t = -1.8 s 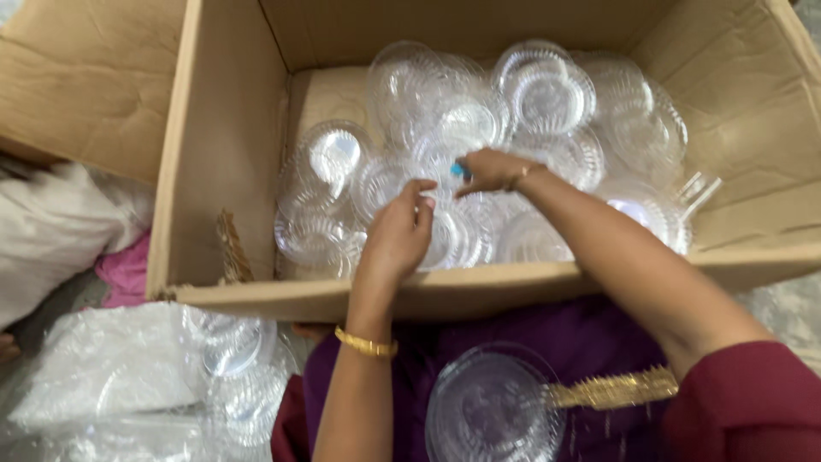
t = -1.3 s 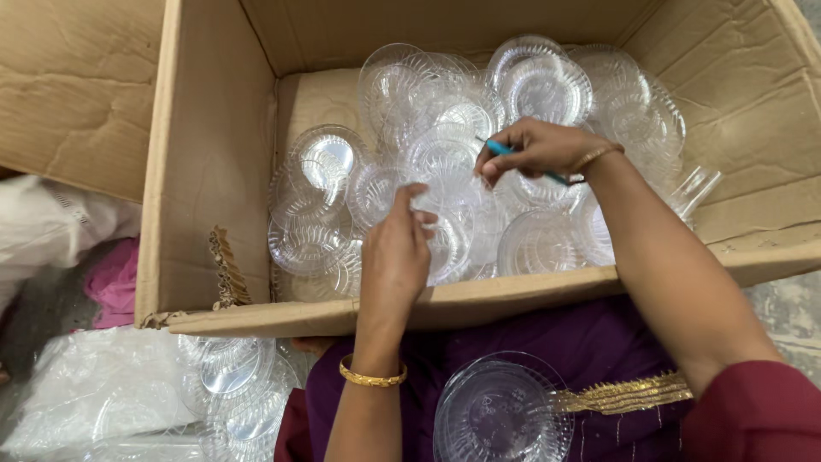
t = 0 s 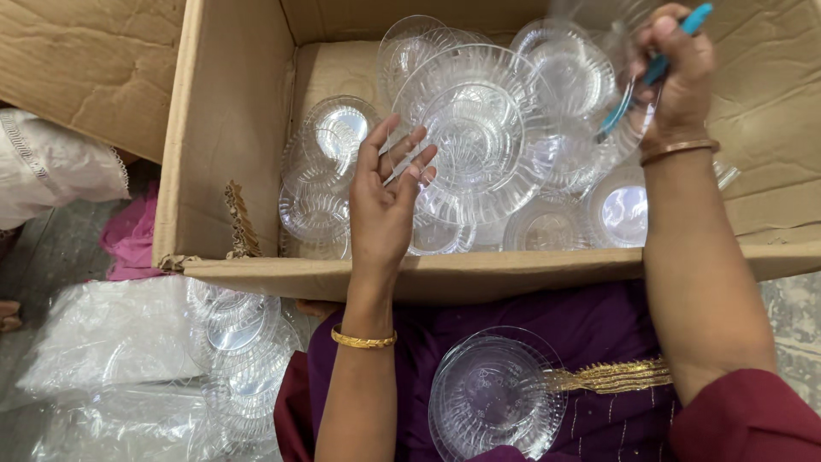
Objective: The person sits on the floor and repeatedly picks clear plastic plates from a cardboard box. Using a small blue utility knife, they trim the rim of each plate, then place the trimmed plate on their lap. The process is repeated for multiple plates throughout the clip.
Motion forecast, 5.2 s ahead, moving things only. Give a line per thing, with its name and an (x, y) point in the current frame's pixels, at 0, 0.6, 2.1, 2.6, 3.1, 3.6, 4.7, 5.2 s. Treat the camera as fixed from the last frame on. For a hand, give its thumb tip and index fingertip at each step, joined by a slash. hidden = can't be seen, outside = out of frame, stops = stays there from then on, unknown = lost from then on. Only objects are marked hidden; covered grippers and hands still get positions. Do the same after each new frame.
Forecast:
small blue utility knife: (654, 71) (612, 115) outside outside outside outside outside outside
clear ribbed plastic plate: (472, 132) (490, 168) outside stops
clear ribbed plastic plate: (597, 83) (508, 143) (544, 414) (569, 423) (567, 412) (563, 405) (566, 410) (547, 392)
left hand: (413, 165)/(391, 116) (411, 164)/(409, 122) outside/(512, 397) outside/(539, 415) outside/(547, 418) outside/(564, 431) outside/(562, 428) outside/(554, 422)
right hand: (659, 25)/(658, 31) (573, 88)/(580, 83) (685, 460)/(662, 434) outside outside/(607, 458) outside/(640, 438) outside/(629, 418) outside/(609, 430)

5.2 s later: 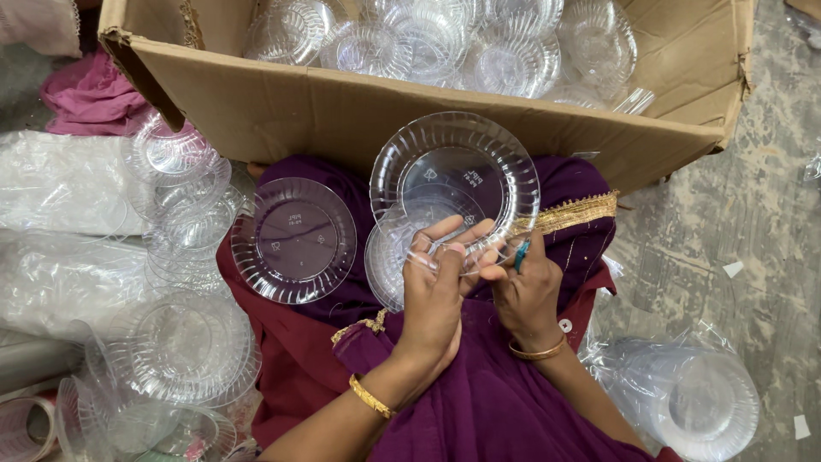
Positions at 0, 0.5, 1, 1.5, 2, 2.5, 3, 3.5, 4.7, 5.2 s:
small blue utility knife: (521, 255) (537, 271) (574, 262) (559, 272) (580, 277) (579, 286) (553, 337) (550, 332) (558, 360) (566, 358)
clear ribbed plastic plate: (454, 194) (470, 179) (505, 202) (494, 201) (521, 215) (471, 263) (470, 427) (475, 428) (470, 443) (472, 437)
left hand: (456, 244)/(458, 221) (467, 235)/(469, 210) (456, 243)/(433, 197) (428, 230)/(400, 195) (409, 223)/(421, 184) (410, 208)/(413, 176) (514, 324)/(520, 347) (534, 329)/(524, 356) (527, 335)/(518, 360) (526, 334)/(517, 361)
right hand: (483, 269)/(505, 246) (546, 241)/(529, 226) (553, 226)/(569, 197) (535, 246)/(596, 183) (562, 243)/(610, 182) (604, 266)/(588, 219) (595, 443)/(552, 359) (615, 454)/(507, 337) outside/(537, 329) outside/(545, 327)

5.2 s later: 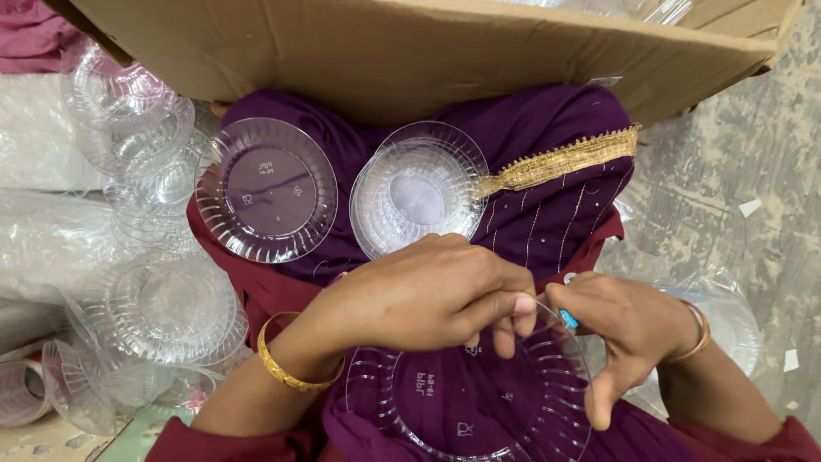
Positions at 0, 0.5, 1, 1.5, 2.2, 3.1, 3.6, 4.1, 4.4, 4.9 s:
small blue utility knife: (567, 318) (575, 345) (611, 352) (539, 220) (512, 234) (529, 230) (522, 210) (540, 90) outside outside
clear ribbed plastic plate: (267, 190) (267, 190) (267, 190) (270, 195) (418, 192) (415, 179) (416, 198) stops
clear ribbed plastic plate: (467, 388) (459, 393) (446, 358) (421, 211) hidden hidden hidden hidden hidden hidden
left hand: (525, 304)/(514, 330) (500, 310)/(502, 329) (465, 258)/(473, 274) (212, 164)/(181, 133) (320, 167)/(330, 135) (307, 187)/(310, 131) (295, 165)/(313, 136) outside outside outside
right hand: (609, 430)/(546, 288) (596, 432)/(549, 331) (582, 384)/(572, 362) (517, 219)/(534, 194) (486, 200)/(478, 185) (513, 192)/(490, 177) (496, 199)/(502, 182) (496, 88)/(496, 76) outside outside

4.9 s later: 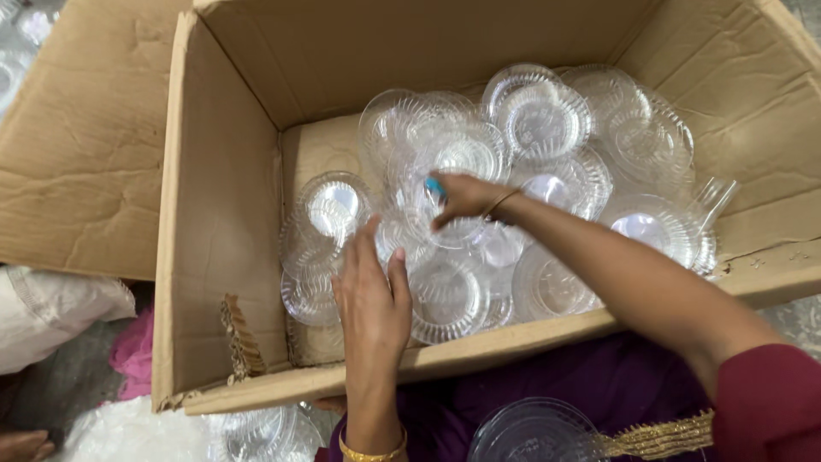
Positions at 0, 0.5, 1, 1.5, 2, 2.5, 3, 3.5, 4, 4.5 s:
small blue utility knife: (435, 190) (483, 211) (478, 187) (469, 193) (541, 95) (571, 228) (757, 461) outside outside outside
clear ribbed plastic plate: (443, 205) (389, 260) (377, 253) (391, 262) (381, 262) (467, 329) outside outside outside outside
clear ribbed plastic plate: hidden hidden hidden (462, 170) (477, 146) (471, 315) outside outside outside outside
left hand: (396, 246)/(366, 212) (327, 264)/(308, 227) (335, 271)/(296, 234) (358, 263)/(324, 211) (351, 261)/(330, 212) (397, 306)/(382, 248) outside outside outside/(314, 460) outside/(343, 452)
right hand: (422, 230)/(426, 189) (474, 252)/(451, 254) (463, 206)/(485, 189) (454, 207)/(474, 186) (514, 96)/(509, 89) (533, 235)/(531, 208) (680, 436)/(665, 405) outside outside outside

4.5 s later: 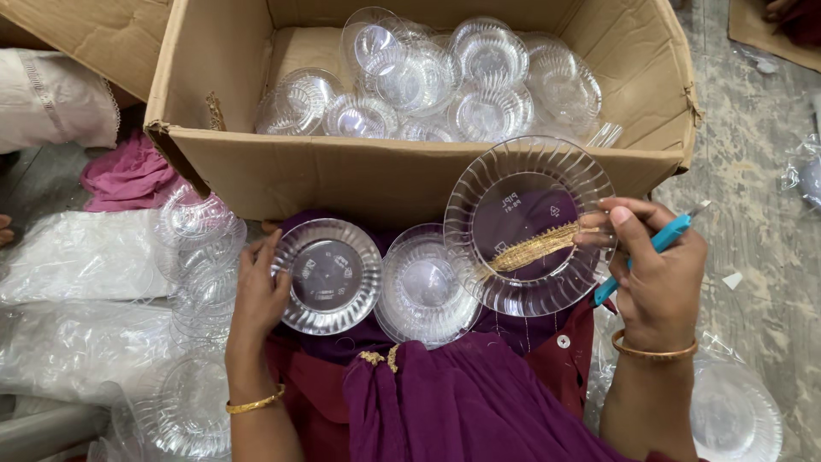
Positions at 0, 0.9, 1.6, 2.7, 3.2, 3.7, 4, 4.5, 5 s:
small blue utility knife: (648, 254) (602, 297) (578, 322) (547, 296) (546, 304) (577, 306) (579, 303) (582, 307) (543, 304)
clear ribbed plastic plate: (530, 226) (499, 257) (498, 252) (423, 284) (423, 284) (423, 284) (423, 284) (423, 284) hidden
clear ribbed plastic plate: (325, 276) (320, 275) (320, 275) (304, 259) (433, 253) (470, 250) (469, 250) (478, 247) (444, 284)
left hand: (284, 268)/(276, 226) (424, 249)/(417, 236) (424, 254)/(422, 217) (249, 231)/(247, 232) (354, 230)/(359, 225) (379, 240)/(393, 219) (378, 240)/(395, 217) (263, 257)/(239, 244) (241, 256)/(236, 246)
right hand: (617, 212)/(607, 207) (568, 270)/(574, 219) (548, 293)/(555, 259) (518, 294)/(523, 277) (517, 276)/(499, 263) (544, 274)/(526, 265) (546, 272)/(530, 265) (552, 275)/(534, 265) (525, 295)/(526, 284)

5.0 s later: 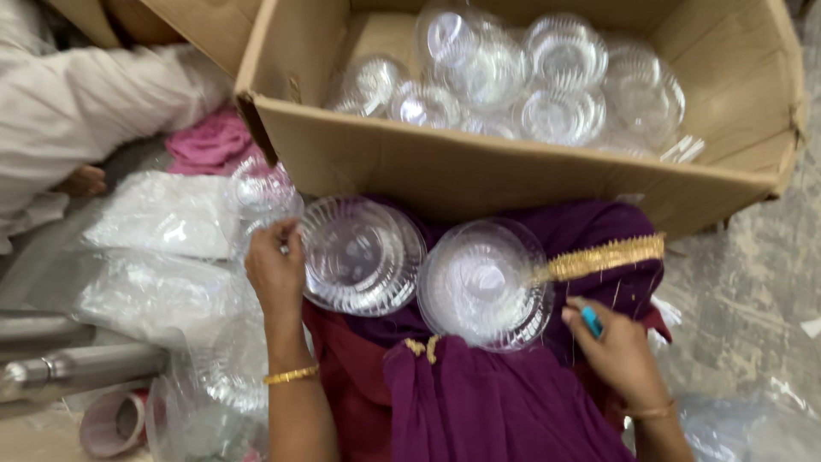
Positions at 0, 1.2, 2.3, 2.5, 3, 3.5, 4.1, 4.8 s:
small blue utility knife: (591, 321) (548, 254) (597, 258) (605, 259) (551, 266) (586, 278) (608, 287) (642, 300)
clear ribbed plastic plate: (355, 253) (452, 217) (502, 222) (500, 268) (482, 284) stops
clear ribbed plastic plate: hidden (341, 245) (359, 258) (319, 234) (456, 230) (494, 236) (516, 236) (548, 247)
clear ribbed plastic plate: hidden hidden hidden (358, 251) (358, 251) (381, 264) (333, 221) (390, 190)
left hand: (295, 231)/(291, 221) (370, 224)/(377, 177) (307, 240)/(299, 229) (273, 220)/(275, 201) (344, 212)/(335, 190) (338, 220)/(333, 213) (292, 203)/(297, 197) (320, 205)/(314, 170)
right hand: (573, 309)/(574, 297) (515, 225)/(502, 224) (553, 237)/(543, 226) (569, 256)/(568, 240) (513, 241)/(504, 240) (551, 248)/(542, 245) (572, 253)/(562, 250) (610, 265)/(593, 262)

